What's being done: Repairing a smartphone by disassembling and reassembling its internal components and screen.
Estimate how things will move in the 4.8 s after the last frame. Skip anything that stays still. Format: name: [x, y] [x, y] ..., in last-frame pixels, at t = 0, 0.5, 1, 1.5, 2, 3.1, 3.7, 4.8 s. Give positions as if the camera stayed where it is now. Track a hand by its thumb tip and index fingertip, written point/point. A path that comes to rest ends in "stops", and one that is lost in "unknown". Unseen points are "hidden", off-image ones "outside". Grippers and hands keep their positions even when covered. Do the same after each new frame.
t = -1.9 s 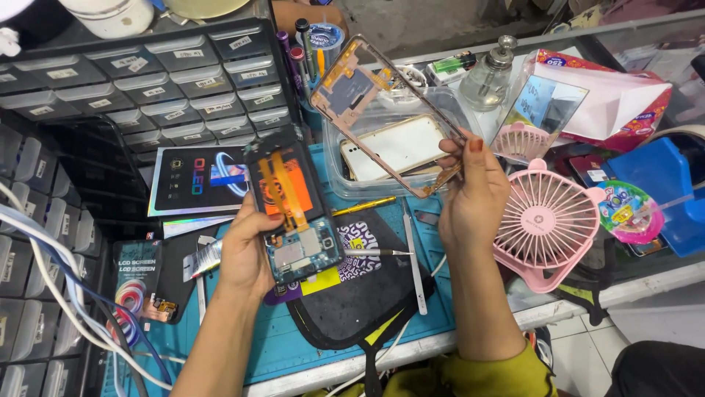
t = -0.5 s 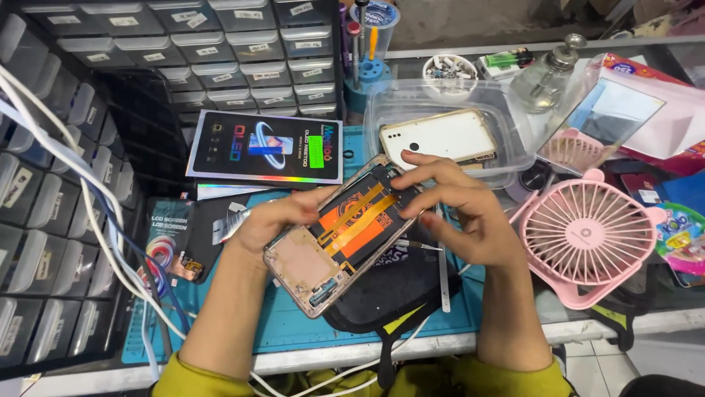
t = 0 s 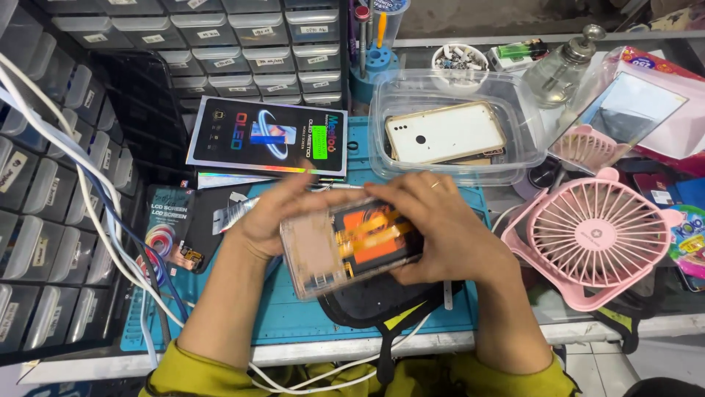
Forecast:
opened smartphone body with orange battery: [363, 238] [357, 183] [348, 187] [351, 186] [329, 156] [343, 151] [334, 155] [342, 158]
rose-gold phone midframe: [352, 243] [345, 177] [336, 181] [342, 181] [319, 155] [338, 151] [327, 157] [438, 138]
left hand: [313, 171]/[368, 196] [258, 148]/[343, 129] [256, 145]/[354, 143] [290, 145]/[344, 136] [227, 135]/[285, 103] [263, 129]/[290, 124] [265, 130]/[290, 127] [261, 134]/[303, 124]
right hand: [394, 276]/[368, 188] [354, 225]/[392, 153] [341, 233]/[385, 164] [343, 238]/[383, 162] [401, 180]/[387, 158] [431, 178]/[410, 156] [411, 191]/[410, 196] [414, 197]/[421, 142]

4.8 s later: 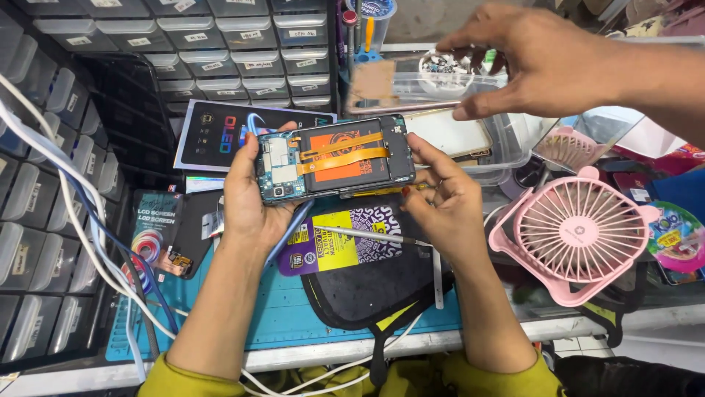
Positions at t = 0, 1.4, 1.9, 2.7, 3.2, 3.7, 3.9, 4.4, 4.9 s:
opened smartphone body with orange battery: [334, 158] [337, 168] [347, 205] [355, 217] stops
left hand: [252, 134]/[295, 125] [263, 162]/[332, 147] [312, 158]/[386, 179] [319, 161]/[385, 194] [319, 160]/[388, 193] [322, 161]/[391, 195] [323, 165]/[390, 195] [323, 166]/[394, 192] [325, 167]/[390, 186]
right hand: [404, 195]/[411, 141] [337, 234]/[375, 148] [370, 204]/[383, 171] [371, 197]/[368, 186] [376, 198]/[374, 193] [375, 198]/[371, 192] stops

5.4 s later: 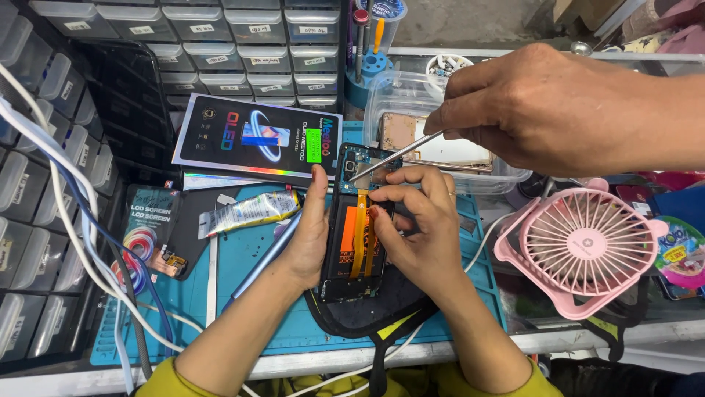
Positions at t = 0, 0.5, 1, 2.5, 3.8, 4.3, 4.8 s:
left hand: [325, 168]/[392, 189] [317, 168]/[403, 208] [315, 170]/[401, 201] [311, 166]/[387, 200] [377, 212]/[317, 133] [381, 212]/[343, 144] [390, 221]/[336, 139]
right hand: [378, 206]/[372, 196] [378, 201]/[376, 191] [378, 197]/[375, 184] [373, 202]/[371, 186] [423, 180]/[398, 156] [429, 177]/[404, 153] [417, 184]/[395, 157]

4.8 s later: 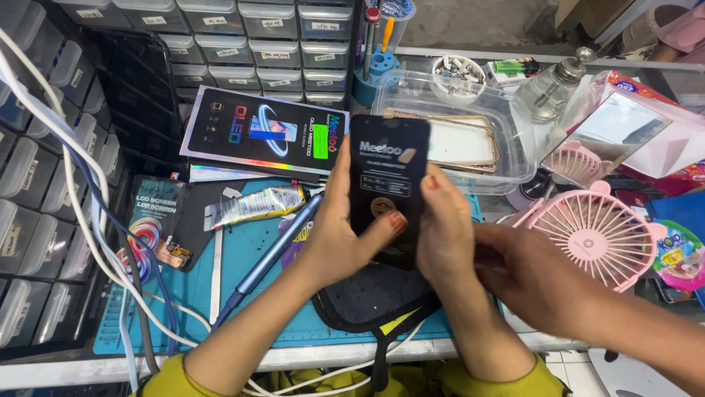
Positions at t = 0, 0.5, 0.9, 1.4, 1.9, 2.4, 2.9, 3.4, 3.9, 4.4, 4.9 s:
opened smartphone body with orange battery: hidden [360, 210] [366, 213] [375, 208] [374, 205] [373, 207] [376, 212] [372, 209] [306, 167] [306, 160] [302, 158]
left hand: [398, 216]/[345, 134] [379, 225]/[396, 202] [374, 240]/[395, 213] [375, 250]/[388, 231] [375, 250]/[383, 234] [375, 250]/[394, 231] [378, 252]/[395, 230] [373, 247]/[394, 224] [258, 165]/[334, 135] [252, 163]/[325, 124] [248, 168]/[332, 133]
right hand: [425, 180]/[403, 153] [401, 195]/[423, 152] [394, 195]/[432, 145] [387, 202]/[433, 141] [381, 212]/[436, 158] [385, 213]/[431, 162] [385, 214]/[424, 164] [378, 222]/[398, 192] [328, 271]/[368, 170] [333, 251]/[373, 175] [339, 243]/[379, 182]

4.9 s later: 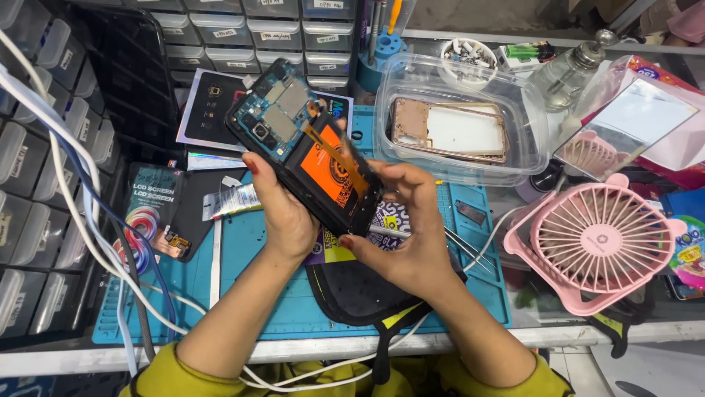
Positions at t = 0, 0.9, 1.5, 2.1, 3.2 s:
opened smartphone body with orange battery: [306, 149] [468, 102] [349, 172] [353, 179] [607, 105]
replacement screen with green backing and flex cable: hidden [252, 135] [231, 132] [225, 136] [273, 146]
left hand: [249, 159]/[338, 123] [178, 129]/[260, 82] [127, 127]/[250, 68] [119, 134]/[238, 69] [198, 135]/[294, 91]
right hand: [344, 239]/[387, 176] [416, 212]/[501, 139] [352, 232]/[387, 165] [363, 222]/[380, 170] [492, 173]/[589, 157]

